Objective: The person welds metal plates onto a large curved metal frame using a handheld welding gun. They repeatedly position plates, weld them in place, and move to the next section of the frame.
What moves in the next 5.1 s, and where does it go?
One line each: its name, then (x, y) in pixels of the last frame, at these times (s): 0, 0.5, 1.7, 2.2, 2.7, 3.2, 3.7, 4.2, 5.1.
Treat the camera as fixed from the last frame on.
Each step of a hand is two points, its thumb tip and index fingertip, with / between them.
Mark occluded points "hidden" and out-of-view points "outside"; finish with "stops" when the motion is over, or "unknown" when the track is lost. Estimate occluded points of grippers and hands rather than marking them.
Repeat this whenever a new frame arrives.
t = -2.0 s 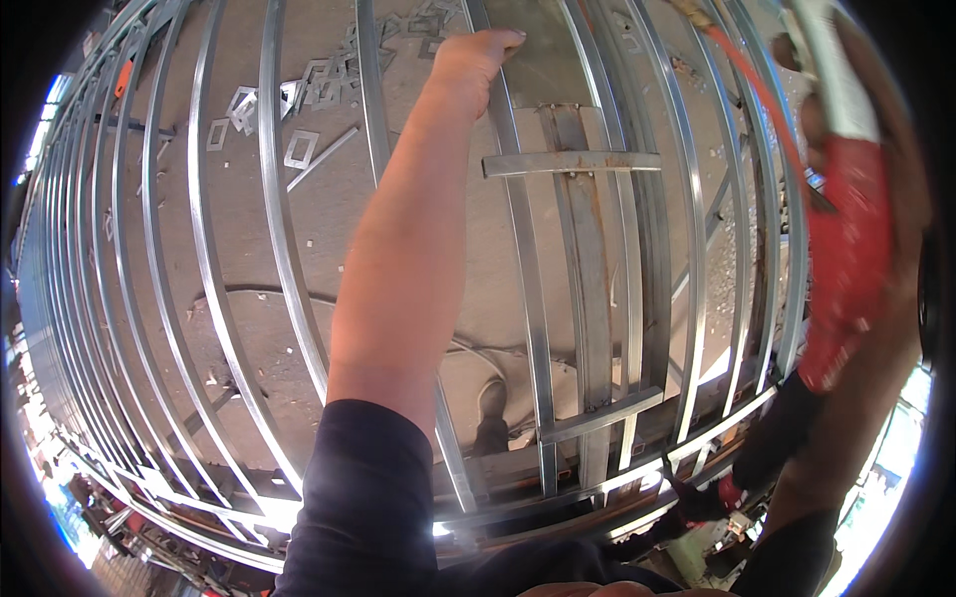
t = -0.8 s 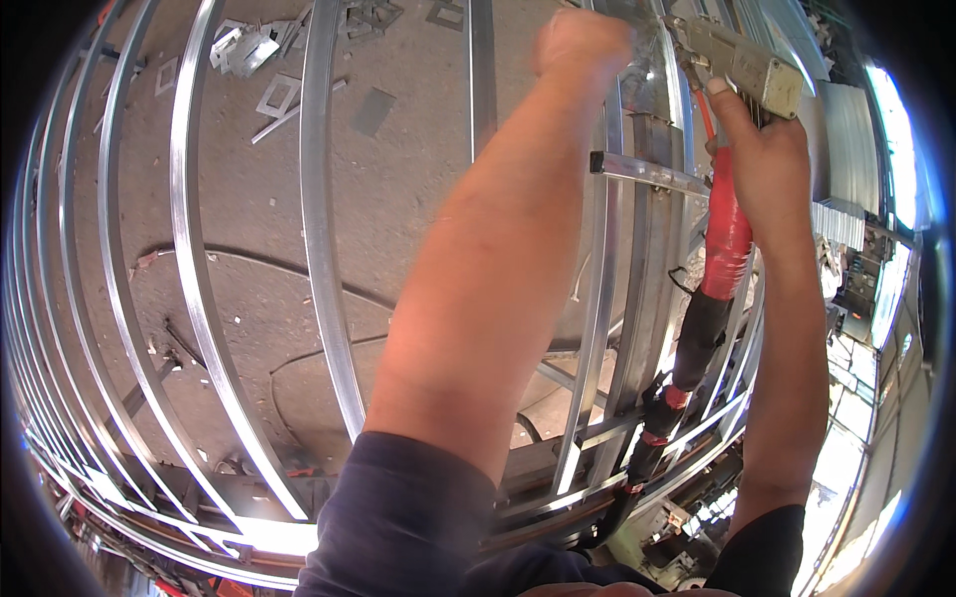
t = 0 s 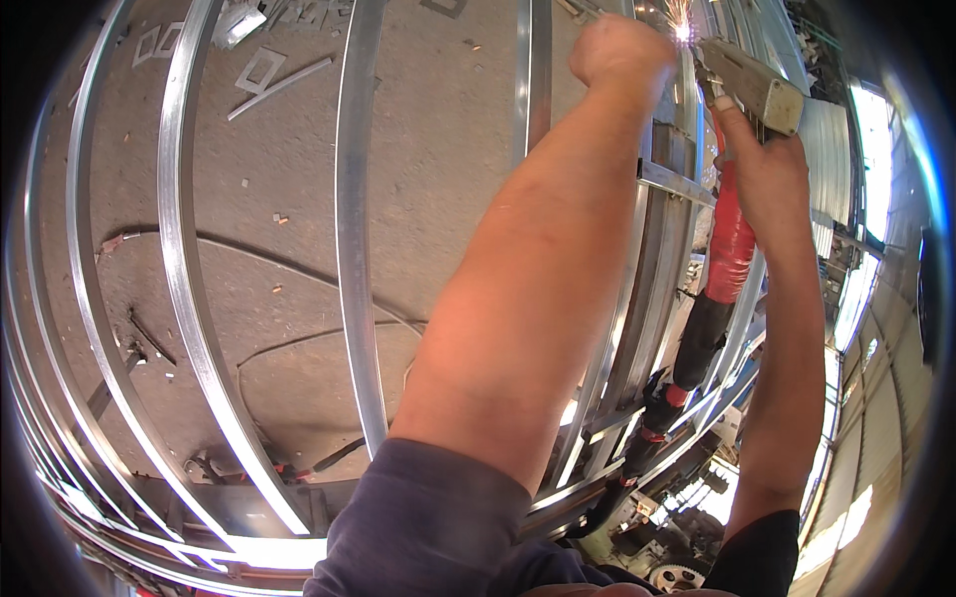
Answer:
welding gun with red taped handle: (747, 116) (752, 115) (787, 245) (772, 236) (770, 237) (772, 241) (783, 252) (783, 442) (704, 558)
metal spacing jig with two crossbars: (657, 291) (657, 291) (657, 291) (657, 291) (657, 291) (657, 291) (657, 291) (657, 291) outside
left hand: (649, 57)/(634, 54) (657, 52)/(635, 51) (660, 41)/(651, 63) (664, 35)/(646, 55) (667, 35)/(644, 51) (670, 35)/(643, 48) (668, 33)/(635, 40) (676, 30)/outside outside
right hand: (713, 111)/(727, 104) (723, 107)/(737, 119) (766, 236)/(764, 231) (744, 238)/(755, 225) (748, 231)/(752, 227) (750, 236)/(754, 231) (755, 254)/(762, 248) (760, 466)/(763, 449) (687, 556)/(685, 537)

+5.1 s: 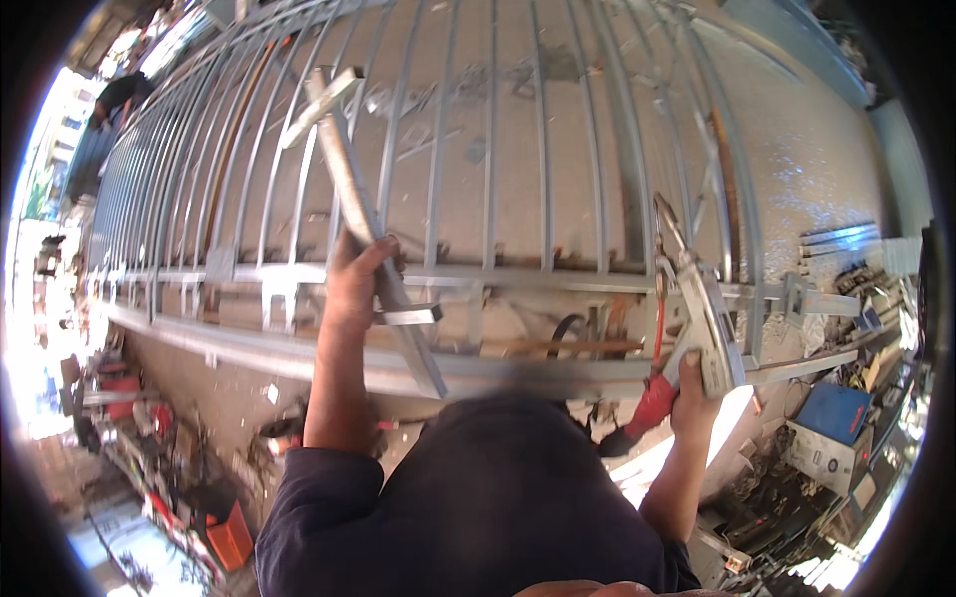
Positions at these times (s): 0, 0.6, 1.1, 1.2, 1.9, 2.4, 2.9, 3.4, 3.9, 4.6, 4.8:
welding gun with red taped handle: (699, 328) (471, 266) (473, 244) (473, 246) (448, 248) stops
metal spacing jig with two crossbars: (366, 236) (262, 339) (245, 293) (247, 286) (254, 258) (350, 156) (378, 168) (389, 174) (385, 162) stops
square galvanized metal plate: (221, 264) (221, 264) (221, 264) (221, 264) (325, 236) (344, 195) (367, 183) (354, 145) (347, 52) (356, 63) (355, 64)
left hand: (395, 241)/(385, 228) (287, 358)/(279, 341) (259, 317)/(259, 305) (261, 312)/(261, 302) (268, 277)/(265, 269) (367, 152)/(358, 152) (393, 167)/(383, 168) (399, 174)/(379, 165) (365, 120)/(342, 104) (389, 69)/(393, 73) (388, 67)/(393, 72)
right hand: (688, 351)/(682, 334) (465, 271)/(474, 269) (485, 244)/(483, 254) (484, 250)/(486, 255) (368, 278)/(363, 237) (449, 264)/(460, 270) (455, 244)/(465, 249) (461, 173)/(476, 182) (424, 54)/(449, 49) (409, 70)/(438, 55) (406, 70)/(434, 66)

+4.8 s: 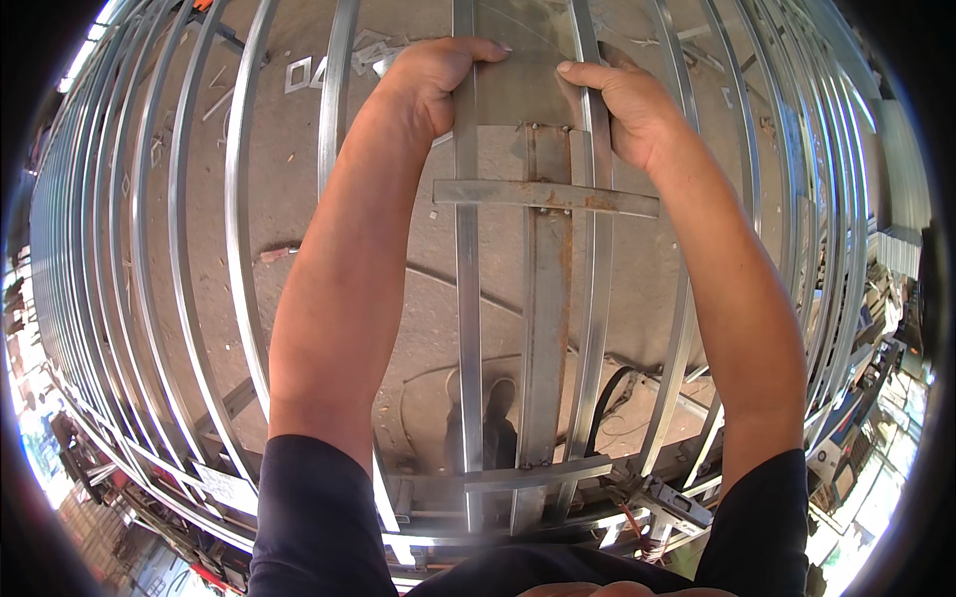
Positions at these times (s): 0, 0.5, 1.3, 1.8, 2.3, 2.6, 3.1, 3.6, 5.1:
welding gun with red taped handle: (669, 507) (669, 507) (662, 509) hidden (695, 54) (643, 69) (631, 69) (630, 63) (697, 204)
left hand: (507, 45)/(506, 53) (506, 47)/(508, 49) (497, 41)/(496, 45) (491, 37)/(488, 40) (501, 50)/(497, 56) (492, 49)/(500, 58) (490, 50)/(502, 55) (496, 47)/(505, 53) (476, 20)/(484, 41)
right hand: (561, 68)/(586, 55) (792, 447)/(814, 424) (636, 533)/(649, 511) (761, 519)/(768, 489) (707, 32)/(671, 37) (644, 83)/(623, 89) (623, 83)/(610, 89) (625, 65)/(607, 77) (715, 213)/(664, 226)

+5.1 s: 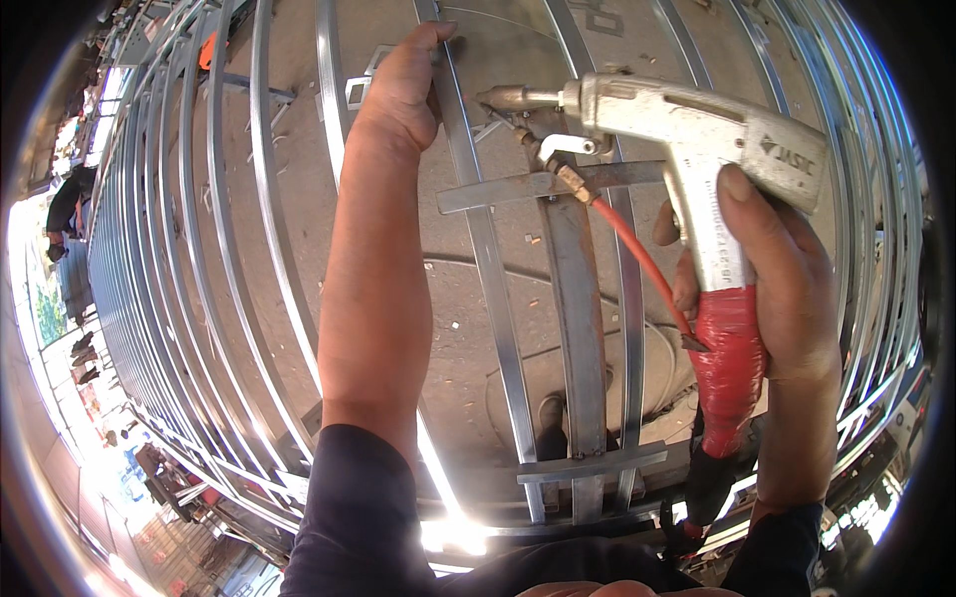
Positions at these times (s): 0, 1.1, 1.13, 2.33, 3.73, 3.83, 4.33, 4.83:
welding gun with red taped handle: (699, 164) (680, 165) (680, 165) hidden (573, 42) (570, 38) (573, 38) (539, 55)
square galvanized metal plate: (508, 60) (512, 63) (512, 63) (500, 58) (505, 70) (505, 69) (516, 73) (516, 79)
left hand: (446, 23)/(464, 40) (448, 16)/(481, 30) (449, 16)/(482, 30) (512, 28)/(512, 42) (500, 39)/(508, 46) (500, 40)/(508, 46) (520, 17)/(514, 42) (506, 38)/(515, 44)
right hand: (724, 171)/(677, 194) (695, 174)/(661, 218) (694, 177)/(661, 219) unknown

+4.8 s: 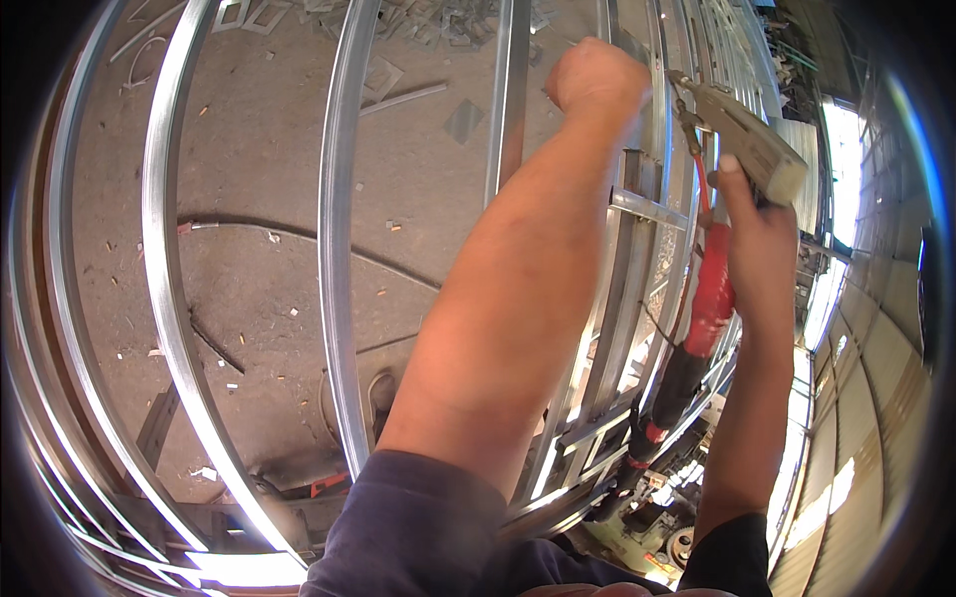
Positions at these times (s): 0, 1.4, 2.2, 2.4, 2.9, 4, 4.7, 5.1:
welding gun with red taped handle: (738, 164) (725, 264) (727, 272) (726, 272) (787, 397) (642, 530) outside (428, 535)
metal spacing jig with two crossbars: (621, 310) (621, 310) (621, 310) (621, 310) (621, 310) outside hidden hidden
square galvanized metal plate: (639, 119) (641, 116) (644, 120) (644, 118) (634, 83) (634, 83) hidden hidden
left hand: (623, 78)/(605, 77) (630, 84)/(624, 88) (631, 81)/(623, 84) (630, 78)/(620, 83) (637, 34)/(579, 14) outside outside outside
right hand: (723, 155)/(728, 162) (705, 265)/(712, 258) (704, 278)/(711, 274) (705, 279)/(713, 270) (774, 428)/(773, 405) (627, 541)/(626, 524) outside/(460, 592) (447, 540)/(423, 525)

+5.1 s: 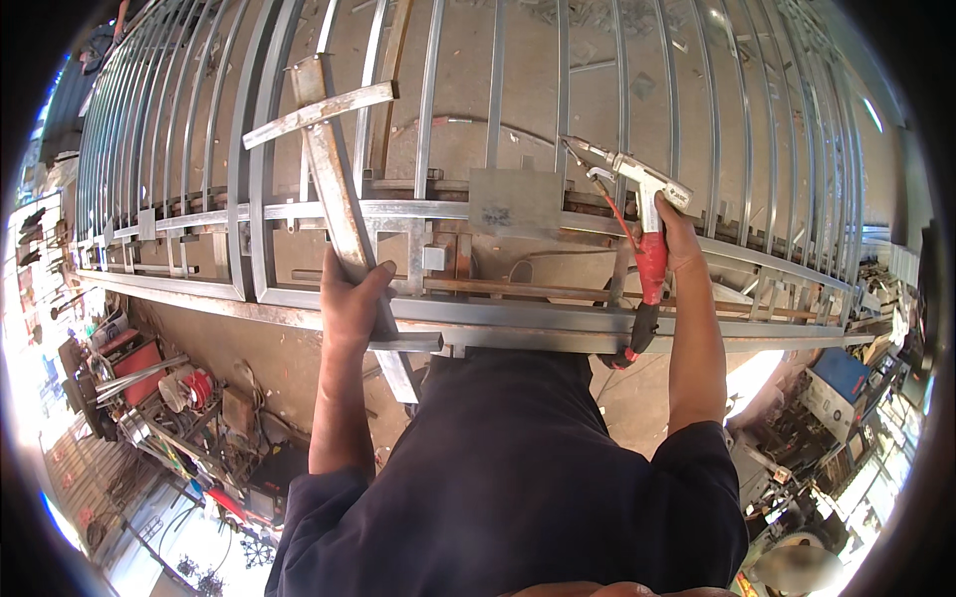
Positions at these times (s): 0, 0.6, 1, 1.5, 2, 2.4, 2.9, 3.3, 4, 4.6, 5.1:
metal spacing jig with two crossbars: (348, 239) (381, 199) (412, 100) (523, 75) (529, 88) (532, 75) stops
square galvanized metal plate: (514, 203) (514, 203) (500, 199) (639, 237) (656, 198) (653, 77) outside outside stops
left hand: (388, 266)/(365, 245) (417, 225)/(394, 210) (449, 119)/(418, 108) (548, 77)/(507, 64) (549, 87)/(508, 73) (544, 82)/(505, 63) outside outside stops
right hand: (657, 193)/(641, 203) (645, 219)/(656, 216) (513, 212)/(511, 170) (656, 237)/(654, 232) (679, 202)/(678, 188) (684, 70)/(680, 75) outside outside outside stops

